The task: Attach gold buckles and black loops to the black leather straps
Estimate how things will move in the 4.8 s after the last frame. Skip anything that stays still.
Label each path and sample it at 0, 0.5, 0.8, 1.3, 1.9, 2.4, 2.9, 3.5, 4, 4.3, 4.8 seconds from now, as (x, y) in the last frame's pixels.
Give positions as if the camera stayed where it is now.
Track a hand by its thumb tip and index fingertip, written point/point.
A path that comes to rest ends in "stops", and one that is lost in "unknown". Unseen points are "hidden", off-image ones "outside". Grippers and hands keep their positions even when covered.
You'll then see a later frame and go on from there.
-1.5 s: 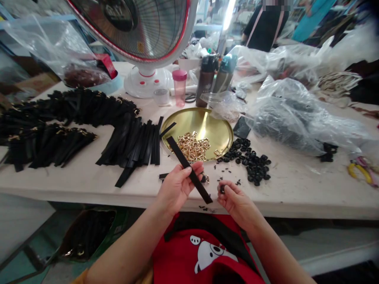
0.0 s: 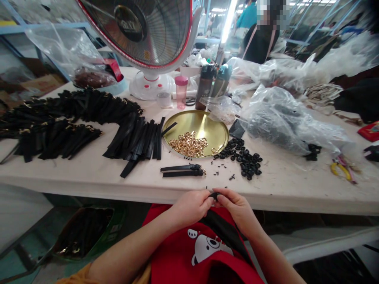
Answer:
black leather strap: (198, 200) (203, 194) (207, 184) (204, 181) (209, 161) (201, 165) (207, 174) (207, 178) (203, 172) stops
small black loop: (215, 195) (212, 193) (231, 173) (231, 169) stops
small black loop: hidden hidden hidden (244, 160) (217, 157) (208, 161) (213, 172) (212, 178) (215, 167) (213, 172) (212, 173)
left hand: (211, 198)/(213, 206) (211, 194)/(211, 202) (213, 182)/(210, 193) (211, 179)/(209, 189) (212, 160)/(214, 170) (205, 164)/(207, 174) (209, 174)/(211, 181) (207, 179)/(210, 189) (205, 172)/(208, 180) stops
right hand: (218, 197)/(215, 190) (215, 189)/(210, 188) (232, 171)/(227, 167) (245, 158)/(243, 156) (217, 156)/(219, 157) (209, 161)/(209, 159) (215, 170)/(210, 169) (213, 176)/(205, 174) (216, 166)/(212, 163) (213, 171)/(211, 168) (215, 172)/(212, 174)

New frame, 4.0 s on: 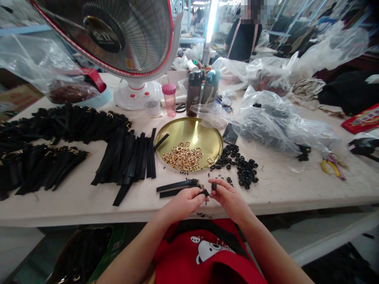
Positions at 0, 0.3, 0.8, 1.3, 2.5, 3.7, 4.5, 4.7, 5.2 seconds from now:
small black loop: (214, 186) (212, 193) (211, 194) (210, 196) (210, 195) (208, 190) (209, 190) (208, 193) (201, 192)
left hand: (204, 196)/(208, 203) (207, 197)/(209, 203) (206, 195)/(207, 201) (208, 201)/(208, 209) (200, 206)/(205, 214) (206, 197)/(209, 204) (205, 197)/(206, 204) (206, 200)/(208, 203) (200, 190)/(198, 178)
right hand: (215, 185)/(210, 181) (212, 193)/(210, 187) (215, 194)/(212, 194) (213, 197)/(211, 196) (211, 190)/(208, 190) (211, 189)/(206, 181) (213, 189)/(208, 184) (210, 189)/(207, 186) (203, 192)/(196, 190)

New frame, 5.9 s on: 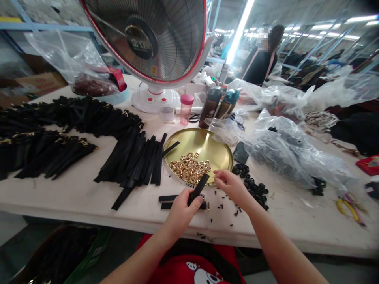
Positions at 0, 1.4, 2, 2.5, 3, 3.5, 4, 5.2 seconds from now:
black leather strap: (191, 198) (203, 209) (212, 225) (208, 225) (207, 225) (206, 227) (207, 226) (207, 223)
gold buckle: (216, 174) (219, 209) (216, 220) (212, 222) (211, 223) (213, 228) (213, 227) (209, 223)
left hand: (201, 197)/(200, 196) (208, 209)/(208, 216) (218, 227)/(218, 229) (215, 225)/(211, 231) (213, 226)/(209, 232) stops
right hand: (215, 179)/(216, 182) (221, 209)/(219, 202) (219, 223)/(217, 221) (219, 222)/(216, 226) (216, 228)/(213, 221) (216, 227)/(215, 222) (217, 222)/(215, 222) (214, 225)/(215, 226)

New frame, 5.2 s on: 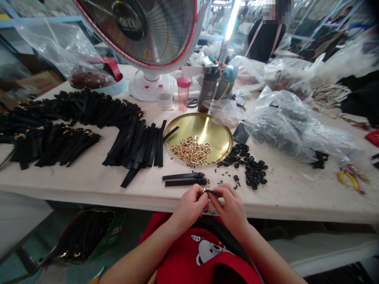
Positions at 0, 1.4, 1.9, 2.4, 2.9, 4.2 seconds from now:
black leather strap: (205, 192) (189, 180) (183, 183) (177, 182) (176, 186) (201, 190)
pile of gold buckles: (191, 151) (191, 151) (186, 150) (194, 153) (202, 151) (202, 151)
left hand: (209, 193)/(207, 199) (194, 179)/(196, 181) (187, 182)/(191, 184) (181, 179)/(185, 182) (178, 185)/(183, 187) (208, 189)/(209, 189)
right hand: (211, 194)/(212, 195) (218, 160)/(218, 162) (187, 154)/(184, 148) (193, 153)/(193, 153) (214, 155)/(214, 155) (227, 175)/(229, 181)

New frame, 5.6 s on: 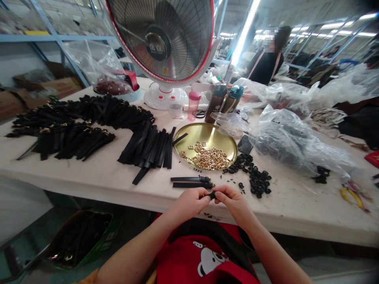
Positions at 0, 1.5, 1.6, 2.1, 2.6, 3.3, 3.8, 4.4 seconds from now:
black leather strap: (207, 196) (211, 204) (212, 205) (213, 211) (211, 208) (214, 218) (213, 220) (212, 225)
gold buckle: hidden (230, 197) (232, 200) (229, 210) (229, 207) (234, 213) (234, 219) (230, 222)
small black loop: (213, 195) (219, 202) (219, 204) (216, 212) (215, 208) (217, 218) (217, 220) (214, 225)
left hand: (210, 198)/(212, 205) (219, 211)/(218, 205) (221, 213)/(218, 206) (217, 215)/(217, 213) (216, 214)/(216, 207) (218, 219)/(214, 230) (217, 220)/(214, 233) (216, 229)/(212, 242)
right hand: (215, 193)/(213, 192) (224, 198)/(226, 196) (223, 201)/(222, 197) (220, 211)/(218, 212) (218, 205)/(219, 207) (222, 212)/(222, 216) (221, 216)/(221, 220) (219, 222)/(219, 227)

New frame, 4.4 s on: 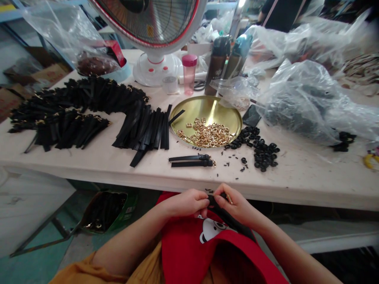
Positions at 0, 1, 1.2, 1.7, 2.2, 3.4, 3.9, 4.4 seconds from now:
black leather strap: (210, 200) (208, 193) (209, 193) (211, 195) (212, 198) (196, 164) (194, 167) (194, 167)
gold buckle: (227, 196) (232, 192) (230, 193) (229, 199) (231, 198) (212, 159) hidden hidden
small black loop: (212, 200) (215, 193) (214, 193) (214, 194) (216, 197) (205, 164) (205, 166) hidden
black leather strap: hidden hidden hidden hidden hidden hidden (140, 141) (191, 168)
left hand: (212, 203)/(208, 215) (212, 202)/(210, 208) (214, 201)/(211, 205) (213, 199)/(209, 213) (215, 196)/(211, 208) (192, 151)/(189, 153) (145, 132)/(146, 132) (179, 167)/(180, 165)
right hand: (216, 197)/(216, 201) (218, 188)/(215, 184) (218, 189)/(214, 186) (217, 197)/(210, 190) (218, 196)/(211, 188) (209, 160)/(209, 152) unknown

